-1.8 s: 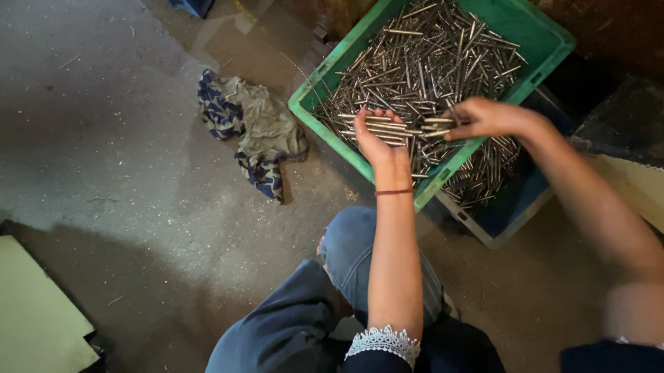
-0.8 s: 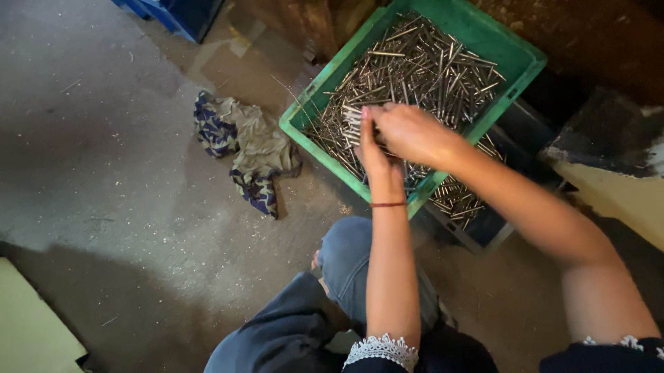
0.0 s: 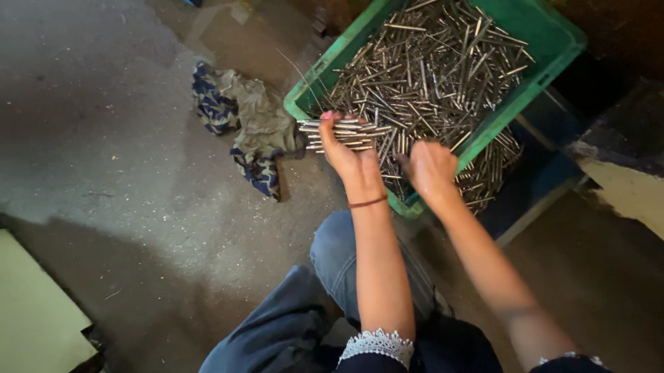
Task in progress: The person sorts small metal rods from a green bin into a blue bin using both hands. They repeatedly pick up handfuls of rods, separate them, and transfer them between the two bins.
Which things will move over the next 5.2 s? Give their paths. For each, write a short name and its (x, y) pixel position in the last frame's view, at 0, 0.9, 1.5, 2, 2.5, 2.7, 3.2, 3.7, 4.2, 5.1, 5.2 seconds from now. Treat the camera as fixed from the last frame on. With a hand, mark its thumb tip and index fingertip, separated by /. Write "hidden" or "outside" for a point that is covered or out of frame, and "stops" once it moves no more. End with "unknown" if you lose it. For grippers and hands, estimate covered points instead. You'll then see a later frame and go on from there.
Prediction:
bundle of metal rods: (344, 135) (353, 134) (365, 132) (398, 115) (361, 121) (360, 123) (361, 121) (351, 128) (359, 124) (346, 127) (349, 126)
left hand: (329, 116)/(325, 115) (331, 112)/(337, 118) (344, 105)/(348, 109) (383, 90)/(394, 76) (347, 109)/(339, 93) (343, 106)/(339, 93) (344, 111)/(344, 89) (335, 115)/(328, 100) (342, 111)/(343, 91) (332, 116)/(323, 99) (333, 114)/(325, 96)
right hand: (397, 158)/(421, 162) (397, 168)/(398, 161) (415, 121)/(421, 121) (386, 84)/(393, 73) (409, 149)/(432, 145) (406, 151)/(423, 147) (424, 58)/(427, 49) (387, 167)/(402, 163) (427, 85)/(428, 72) (441, 54)/(445, 50) (440, 52)/(438, 51)

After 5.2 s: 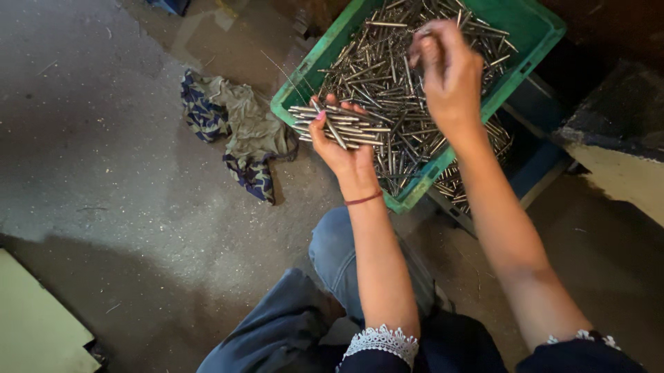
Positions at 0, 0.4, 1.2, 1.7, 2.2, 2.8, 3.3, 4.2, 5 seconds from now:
bundle of metal rods: (339, 125) (331, 127) (302, 142) (317, 137) (321, 133) (329, 131) (323, 131) (471, 121) (473, 141)
left hand: (322, 115)/(313, 98) (310, 121)/(302, 100) (269, 141)/(266, 122) (287, 132)/(286, 116) (304, 123)/(308, 104) (304, 125)/(301, 108) (297, 125)/(296, 108) (496, 109)/(491, 103) (390, 102)/(385, 88)
right hand: (424, 46)/(422, 45) (348, 86)/(350, 77) (373, 132)/(365, 125) (366, 109)/(371, 103) (324, 126)/(329, 117) (378, 109)/(382, 104) (370, 111)/(376, 101) (521, 115)/(487, 113) (517, 112)/(481, 103)

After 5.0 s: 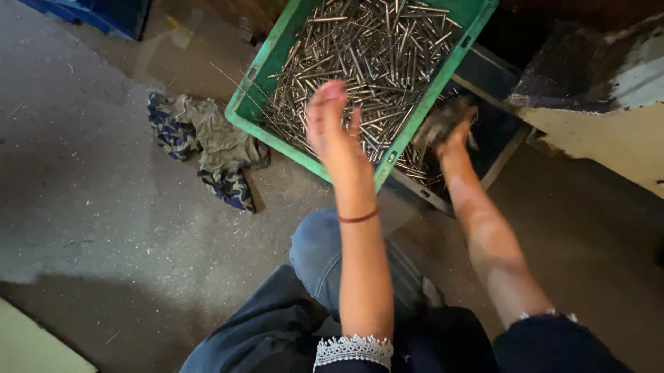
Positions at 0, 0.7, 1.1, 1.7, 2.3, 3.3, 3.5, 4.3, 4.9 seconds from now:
bundle of metal rods: hidden hidden hidden hidden (285, 143) (304, 138) (310, 135) (282, 158) (293, 153)
left hand: (347, 94)/(341, 82) (262, 128)/(268, 116) (269, 119)/(277, 112) (287, 108)/(294, 99) (246, 136)/(259, 130) (271, 126)/(277, 122) (274, 121)/(282, 113) (240, 150)/(264, 152) (261, 135)/(275, 143)
right hand: (483, 88)/(448, 84) (435, 99)/(438, 89) (401, 84)/(401, 83) (403, 63)/(406, 65) (343, 142)/(341, 136) (398, 72)/(408, 68) (442, 25)/(445, 28) (322, 119)/(347, 111) (325, 137)/(343, 122)

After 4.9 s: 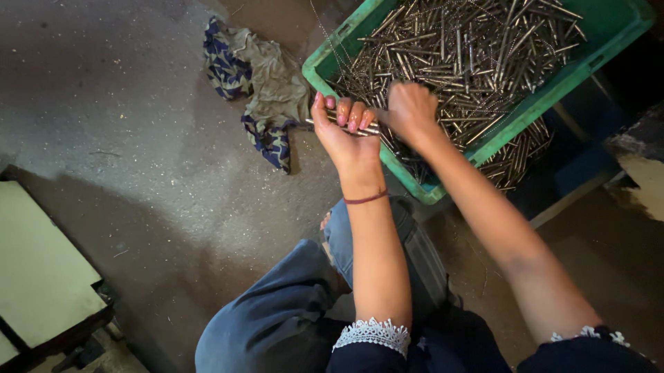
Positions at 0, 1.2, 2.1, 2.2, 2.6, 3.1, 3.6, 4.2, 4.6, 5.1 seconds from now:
bundle of metal rods: (343, 125) (341, 127) (307, 159) (303, 161) (335, 136) (364, 74) (388, 74) (394, 63) (394, 67) (391, 59)
left hand: (316, 96)/(329, 109) (314, 99)/(326, 111) (269, 134)/(283, 148) (269, 135)/(283, 150) (305, 106)/(317, 122) (338, 28)/(347, 45) (375, 31)/(378, 47) (387, 14)/(390, 31) (389, 18)/(398, 35) (394, 18)/(402, 20)
right hand: (375, 115)/(398, 103) (408, 117)/(408, 121) (374, 117)/(395, 102) (378, 115)/(398, 99) (382, 109)/(387, 97) (366, 120)/(373, 99) (423, 96)/(424, 77) (452, 87)/(466, 69) (484, 38)/(497, 22) (445, 103)/(447, 105)

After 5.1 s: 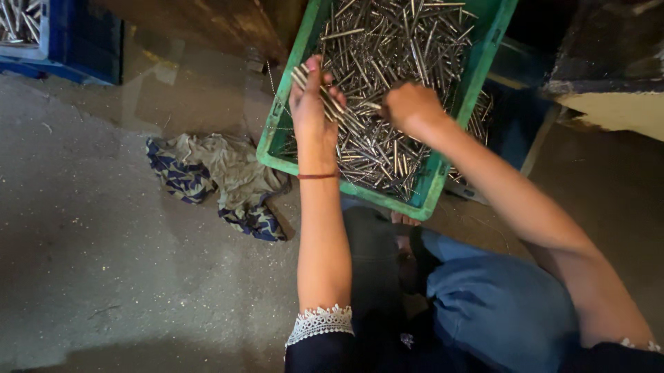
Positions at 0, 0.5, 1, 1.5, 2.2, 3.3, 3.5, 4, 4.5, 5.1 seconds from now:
bundle of metal rods: (326, 97) (328, 95) (318, 98) (306, 102) (339, 88) (332, 109) (332, 108) (334, 100) (337, 100) (330, 99)
left hand: (312, 65)/(318, 62) (317, 56)/(326, 69) (300, 63)/(310, 71) (288, 70)/(295, 78) (303, 57)/(330, 68) (331, 65)/(334, 83) (329, 66)/(333, 85) (331, 63)/(339, 72) (345, 76)/(348, 81) (333, 71)/(336, 74)
right hand: (389, 108)/(392, 108) (388, 79)/(395, 83) (367, 162)/(387, 159) (377, 154)/(385, 157) (381, 65)/(390, 61) (392, 59)/(416, 63) (401, 68)/(411, 67) (387, 21)/(396, 21) (374, 25)/(400, 7) outside

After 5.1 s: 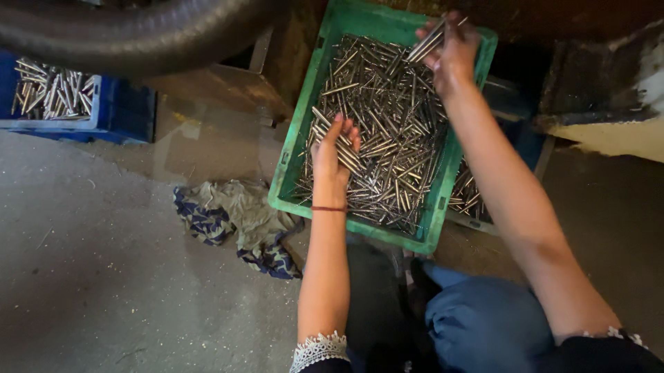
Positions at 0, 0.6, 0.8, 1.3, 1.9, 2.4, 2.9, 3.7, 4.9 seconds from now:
bundle of metal rods: (337, 141) (337, 137) (338, 138) (333, 143) (334, 141) (332, 144) (332, 146) (327, 144) (321, 143)
small handful of metal rods: (432, 39) (423, 59) hidden hidden hidden hidden hidden hidden hidden
left hand: (338, 116)/(342, 119) (340, 118)/(341, 117) (341, 117)/(341, 123) (331, 118)/(332, 122) (342, 125)/(338, 124) (334, 127)/(331, 125) (334, 130)/(332, 127) (330, 127)/(328, 123) (312, 125)/(311, 126)
right hand: (450, 4)/(438, 9) (414, 63)/(429, 66) (399, 82)/(412, 81) (443, 20)/(433, 29) (428, 64)/(425, 61) (419, 76)/(417, 59) (398, 69)/(387, 61) (420, 74)/(423, 68) (407, 90)/(404, 83)

